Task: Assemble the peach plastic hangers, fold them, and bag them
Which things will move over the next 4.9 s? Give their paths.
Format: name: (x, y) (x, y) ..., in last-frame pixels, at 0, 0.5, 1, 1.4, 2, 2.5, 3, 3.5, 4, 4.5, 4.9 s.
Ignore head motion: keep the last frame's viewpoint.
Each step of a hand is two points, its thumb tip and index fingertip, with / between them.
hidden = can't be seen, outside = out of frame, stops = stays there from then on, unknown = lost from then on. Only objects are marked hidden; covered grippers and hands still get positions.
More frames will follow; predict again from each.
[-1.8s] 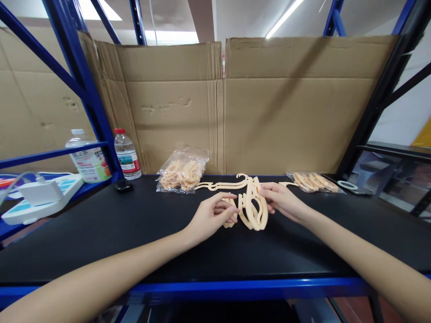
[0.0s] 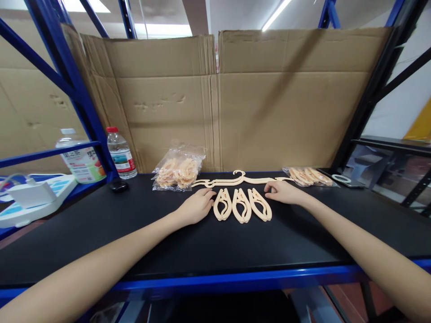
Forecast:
peach folding plastic hanger: (240, 179) (240, 179) (243, 182) (251, 164) (233, 175) (233, 175) (231, 173) (236, 202) (235, 209) (236, 211) (233, 212)
left hand: (212, 200)/(216, 195) (212, 201)/(216, 195) (212, 202)/(217, 196) (211, 195)/(214, 189) (220, 196)/(222, 185) (216, 190)/(217, 183) (214, 188)/(213, 179) (222, 192)/(219, 186) (229, 201)/(227, 193) (231, 202)/(230, 196) (229, 199)/(227, 193)
right hand: (266, 195)/(266, 194) (267, 185)/(261, 178) (264, 186)/(265, 189) (274, 174)/(274, 173) (263, 181)/(256, 181) (266, 178)/(269, 177) (261, 181)/(256, 172) (260, 180)/(265, 177) (244, 213)/(232, 208) (244, 219)/(234, 217) (247, 204)/(237, 204)

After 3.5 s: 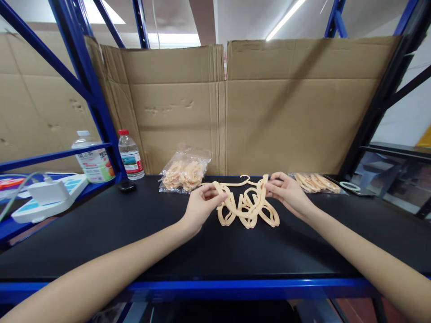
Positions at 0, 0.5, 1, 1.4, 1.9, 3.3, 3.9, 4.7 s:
peach folding plastic hanger: (244, 206) (243, 213) (243, 215) (240, 216) (245, 219) (280, 205) stops
left hand: (229, 195)/(225, 190) (236, 205)/(233, 197) (237, 206)/(236, 200) (235, 203)/(233, 197) (238, 207)/(235, 198) (219, 198)/(219, 190) (208, 200)/(214, 192) (205, 198)/(214, 194)
right hand: (266, 185)/(271, 182) (251, 218)/(238, 212) (250, 223)/(240, 221) (253, 208)/(244, 208) (256, 212)/(242, 209) (287, 180)/(287, 184) (276, 187)/(269, 184) (276, 187)/(269, 186)

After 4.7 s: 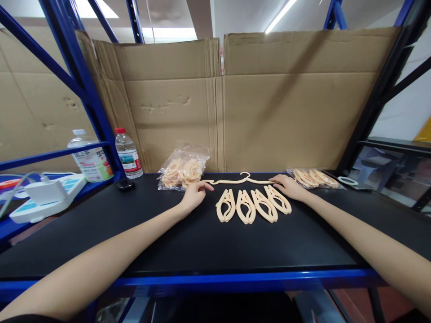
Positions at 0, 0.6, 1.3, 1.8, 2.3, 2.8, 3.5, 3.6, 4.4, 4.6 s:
peach folding plastic hanger: (246, 179) (246, 179) (252, 170) (250, 156) (236, 168) (236, 171) (237, 173) (237, 172) (237, 203) (237, 202)
left hand: (203, 195)/(213, 191) (202, 196)/(214, 193) (207, 194)/(214, 187) (217, 188)/(213, 180) (220, 187)/(221, 180) (220, 187)/(219, 181) (217, 184)/(211, 177) (216, 183)/(208, 175) (230, 194)/(225, 186) (231, 195)/(226, 185)
right hand: (274, 183)/(268, 182) (274, 183)/(268, 182) (280, 177)/(277, 179) (284, 167)/(282, 168) (270, 178)/(265, 178) (275, 175)/(271, 176) (269, 178)/(265, 171) (271, 175)/(268, 168) (252, 207)/(242, 202) (251, 208)/(238, 197)

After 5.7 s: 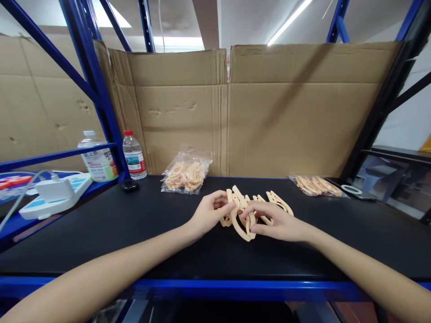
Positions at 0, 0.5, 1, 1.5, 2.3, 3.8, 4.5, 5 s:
peach folding plastic hanger: (265, 209) (265, 209) (265, 209) (268, 212) (254, 185) stops
peach folding plastic hanger: (281, 204) (281, 204) (281, 204) (280, 202) (268, 183) stops
peach folding plastic hanger: (242, 215) (242, 215) (211, 208) (210, 208) (213, 184) (216, 184) stops
peach folding plastic hanger: (226, 216) (226, 216) (226, 216) (229, 210) (229, 182) stops
peach folding plastic hanger: (248, 212) (248, 212) (248, 212) (248, 212) (240, 188) stops
clear plastic bag: (191, 164) (191, 164) (191, 164) (191, 164) (191, 164) (229, 216) (247, 223) (248, 223)
left hand: (238, 205)/(236, 200) (239, 207)/(237, 202) (214, 196)/(211, 196) (221, 223)/(224, 204) (223, 196)/(236, 189) (235, 239)/(243, 214) (235, 248)/(245, 211) (237, 254)/(251, 216)
right hand: (250, 228)/(243, 221) (250, 225)/(252, 228) (271, 187)/(267, 183) (269, 233)/(255, 208) (245, 198)/(240, 187) (259, 209)/(256, 221) (272, 249)/(246, 211) (281, 191)/(260, 181)

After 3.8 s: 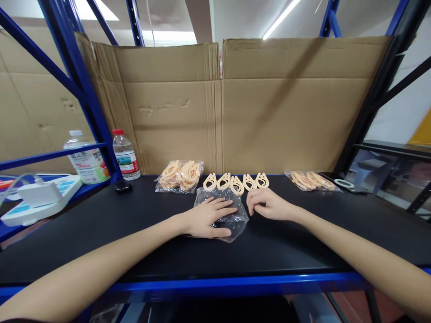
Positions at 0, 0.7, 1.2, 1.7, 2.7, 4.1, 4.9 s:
peach folding plastic hanger: (262, 181) (262, 181) (262, 181) (271, 189) (258, 212) (250, 221) (250, 202)
clear plastic bag: (224, 214) (243, 220) (243, 220) (243, 217) (234, 210) (238, 213) (239, 215)
left hand: (231, 236)/(239, 211) (231, 245)/(240, 208) (233, 251)/(247, 212) (233, 225)/(242, 212) (234, 234)/(249, 227) (237, 238)/(253, 211) (238, 238)/(256, 216)
right hand: (255, 205)/(252, 217) (268, 245)/(242, 208) (277, 187)/(256, 177) (282, 193)/(268, 185) (263, 215)/(255, 214) (252, 236)/(248, 235) (259, 220)/(255, 222)

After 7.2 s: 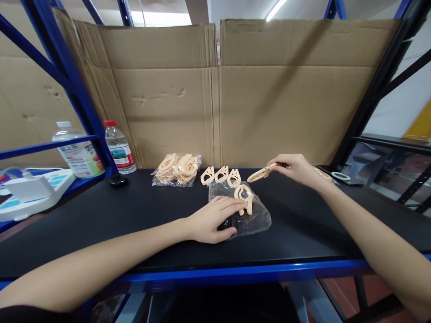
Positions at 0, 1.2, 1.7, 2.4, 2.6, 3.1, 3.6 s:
peach folding plastic hanger: (261, 173) (228, 199) (232, 197) (231, 200) stops
peach folding plastic hanger: (234, 179) (234, 179) (234, 179) (234, 178) (235, 179) (251, 181) hidden
left hand: (234, 231)/(251, 207) (235, 234)/(251, 198) (238, 233)/(251, 199) (224, 222)/(229, 220) (224, 225)/(231, 229) (228, 227)/(247, 219) (228, 228)/(249, 208)
right hand: (271, 167)/(268, 169) (235, 227)/(228, 217) (238, 220)/(236, 217) (240, 175)/(226, 172) (242, 177)/(229, 176) (263, 179)/(257, 179) unknown

